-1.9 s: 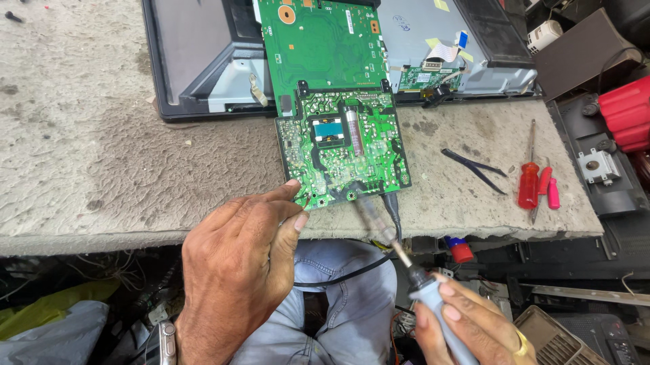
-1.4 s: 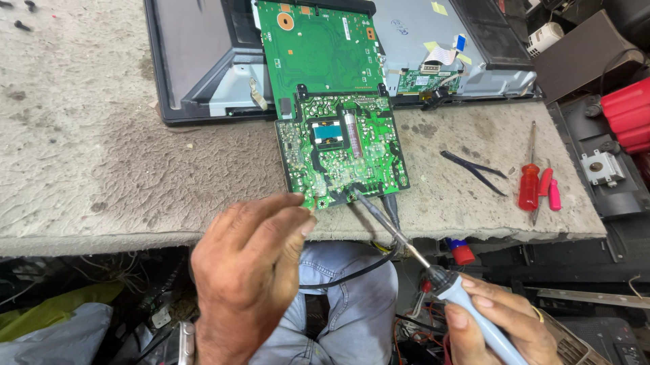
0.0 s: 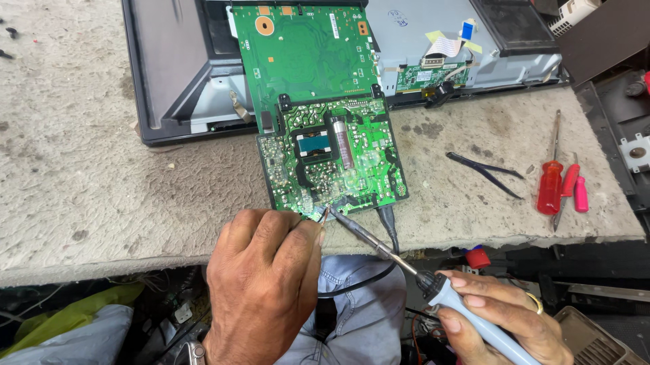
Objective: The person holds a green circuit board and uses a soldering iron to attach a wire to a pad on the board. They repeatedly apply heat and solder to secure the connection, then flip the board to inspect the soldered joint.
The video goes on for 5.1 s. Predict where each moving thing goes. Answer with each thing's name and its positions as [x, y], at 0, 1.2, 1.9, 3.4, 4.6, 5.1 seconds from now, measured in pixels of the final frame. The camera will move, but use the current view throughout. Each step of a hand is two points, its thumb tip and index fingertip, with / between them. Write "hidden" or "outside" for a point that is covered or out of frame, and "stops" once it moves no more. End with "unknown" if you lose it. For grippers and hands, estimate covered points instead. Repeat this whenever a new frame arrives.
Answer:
soldering iron with light blue handle: [428, 283] [454, 266] [469, 244] [471, 205] [455, 159] [455, 153]
copper desoldering wick on white spool: [323, 220] [329, 221] [330, 221] [318, 237] stops
left hand: [318, 239]/[315, 227] [328, 245]/[321, 235] [331, 243]/[323, 245] [344, 237]/[277, 163] stops
right hand: [446, 304]/[474, 295] [481, 301]/[486, 280] [512, 274]/[508, 251] [529, 229]/[522, 201] [513, 156]/[524, 120] [526, 140]/[528, 111]

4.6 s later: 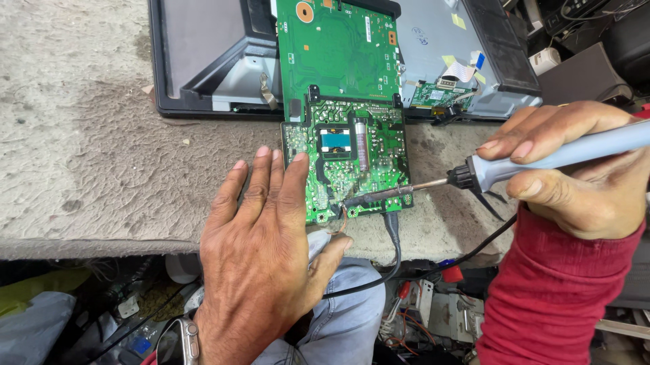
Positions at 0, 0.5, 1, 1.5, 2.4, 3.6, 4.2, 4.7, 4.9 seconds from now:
soldering iron with light blue handle: [462, 177] [463, 171] [465, 171] [466, 175] [464, 177] [463, 179] [459, 180] [452, 186] [449, 182]
left hand: [344, 241]/[292, 155] [345, 240]/[292, 157] [348, 240]/[296, 158] [347, 240]/[296, 158] [347, 242]/[297, 160] [347, 240]/[299, 162] [346, 240]/[298, 161] [346, 238]/[294, 163] [343, 238]/[302, 169]
right hand: [518, 182]/[532, 151] [534, 169]/[537, 143] [540, 156]/[534, 141] [542, 164]/[538, 149] [542, 165]/[539, 147] [552, 171]/[543, 149] [544, 164]/[534, 156] [528, 172]/[524, 166] [527, 166]/[518, 164]

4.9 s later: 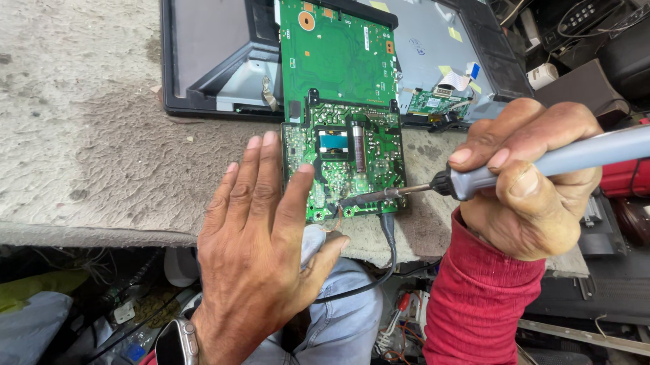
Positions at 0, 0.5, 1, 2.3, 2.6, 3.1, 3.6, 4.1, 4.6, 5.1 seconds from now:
soldering iron with light blue handle: [444, 184] [446, 187] [446, 189] [451, 198] [442, 193] [522, 302] outside outside outside outside
copper desoldering wick on white spool: [318, 234] [330, 232] [325, 229] [321, 223] [322, 224] [334, 271] [341, 300] [346, 319] hidden hidden
left hand: [341, 239]/[301, 169] [329, 242]/[319, 232] [322, 239]/[317, 228] [325, 243]/[320, 230] [320, 234]/[317, 224] [364, 285]/[352, 273] outside [314, 333]/[313, 328] [337, 240]/[335, 223] [347, 239]/[346, 218]
right hand: [518, 167]/[510, 166] [523, 170]/[516, 168] [524, 175]/[518, 172] [531, 193]/[530, 179] [518, 177]/[514, 183] unknown

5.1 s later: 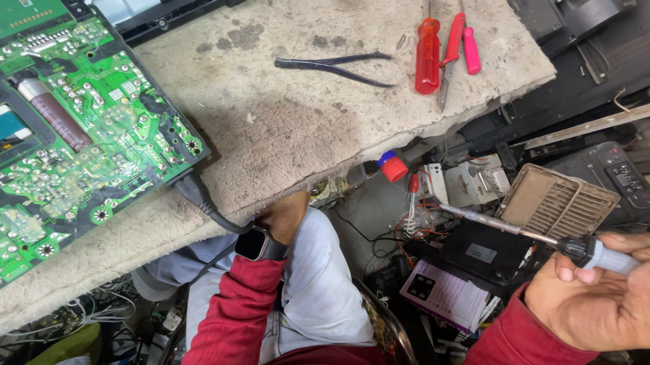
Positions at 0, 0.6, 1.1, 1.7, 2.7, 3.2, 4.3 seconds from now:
soldering iron with light blue handle: [575, 248] [586, 247] [548, 193] [399, 159] [362, 166] [359, 162] [365, 158]
copper desoldering wick on white spool: hidden hidden [232, 260] [165, 219] [167, 218] [172, 212] [173, 212]
left hand: [304, 168]/[290, 148] [324, 198]/[322, 191] [235, 264]/[209, 266] [169, 236]/[153, 229] [171, 235]/[164, 230] [175, 232]/[165, 219] [177, 231]/[162, 215]
right hand: outside/[618, 269] outside/[638, 270] [582, 198]/[576, 191] [425, 170]/[452, 154] [393, 175]/[410, 157] [389, 169]/[402, 154] [395, 162]/[407, 147]

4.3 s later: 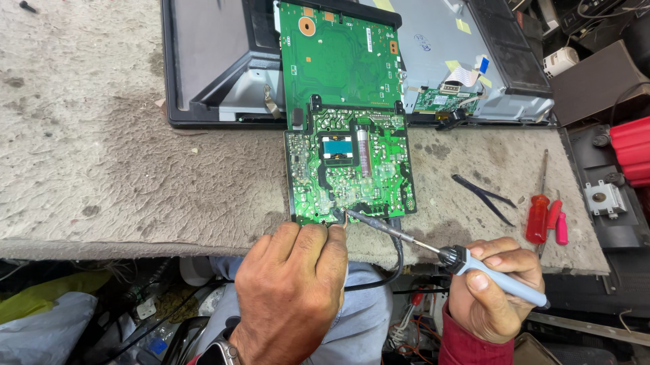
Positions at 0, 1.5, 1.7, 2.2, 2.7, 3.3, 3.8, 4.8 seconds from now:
soldering iron with light blue handle: [453, 259] [445, 263] [441, 264] [452, 265] [444, 260] [446, 261] [450, 264] [453, 269]
copper desoldering wick on white spool: [344, 229] [343, 225] [340, 224] [342, 227] [342, 228] [344, 228] [345, 228] [322, 261]
left hand: [337, 243]/[337, 228] [332, 255]/[336, 223] [332, 251]/[335, 220] [332, 252]/[335, 220] [333, 250]/[335, 220] [335, 248]/[336, 220] [335, 250]/[336, 222] [321, 228]/[270, 166]
right hand: [477, 274]/[492, 268] [468, 281]/[484, 280] [467, 284]/[484, 284] [480, 285]/[493, 279] [469, 281]/[485, 276] [472, 281]/[484, 276] [476, 284]/[489, 280] [489, 290]/[500, 289]

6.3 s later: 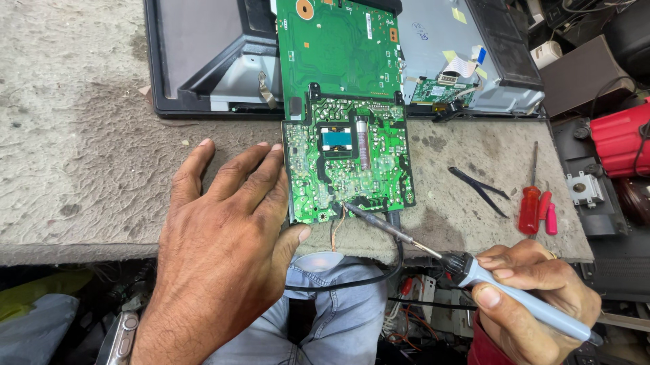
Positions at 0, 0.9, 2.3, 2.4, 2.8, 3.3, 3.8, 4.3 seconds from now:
soldering iron with light blue handle: [456, 266] [453, 267] [455, 247] [456, 242] [456, 238] [455, 239] [456, 243] [457, 245]
copper desoldering wick on white spool: [321, 258] [321, 258] [321, 258] [321, 258] [321, 258] [332, 226] [324, 224] [320, 235]
left hand: [303, 230]/[280, 170] [298, 230]/[278, 169] [298, 227]/[280, 168] [298, 227]/[280, 168] [301, 226]/[277, 171] [332, 258]/[332, 231] [340, 238]/[307, 241] [318, 264]/[312, 246]
right hand: [466, 277]/[475, 285] [468, 278]/[484, 279] [487, 267]/[501, 259] [491, 261]/[504, 255] [486, 255]/[502, 252] [486, 259]/[501, 253] [485, 263]/[502, 257] [483, 263]/[505, 256]

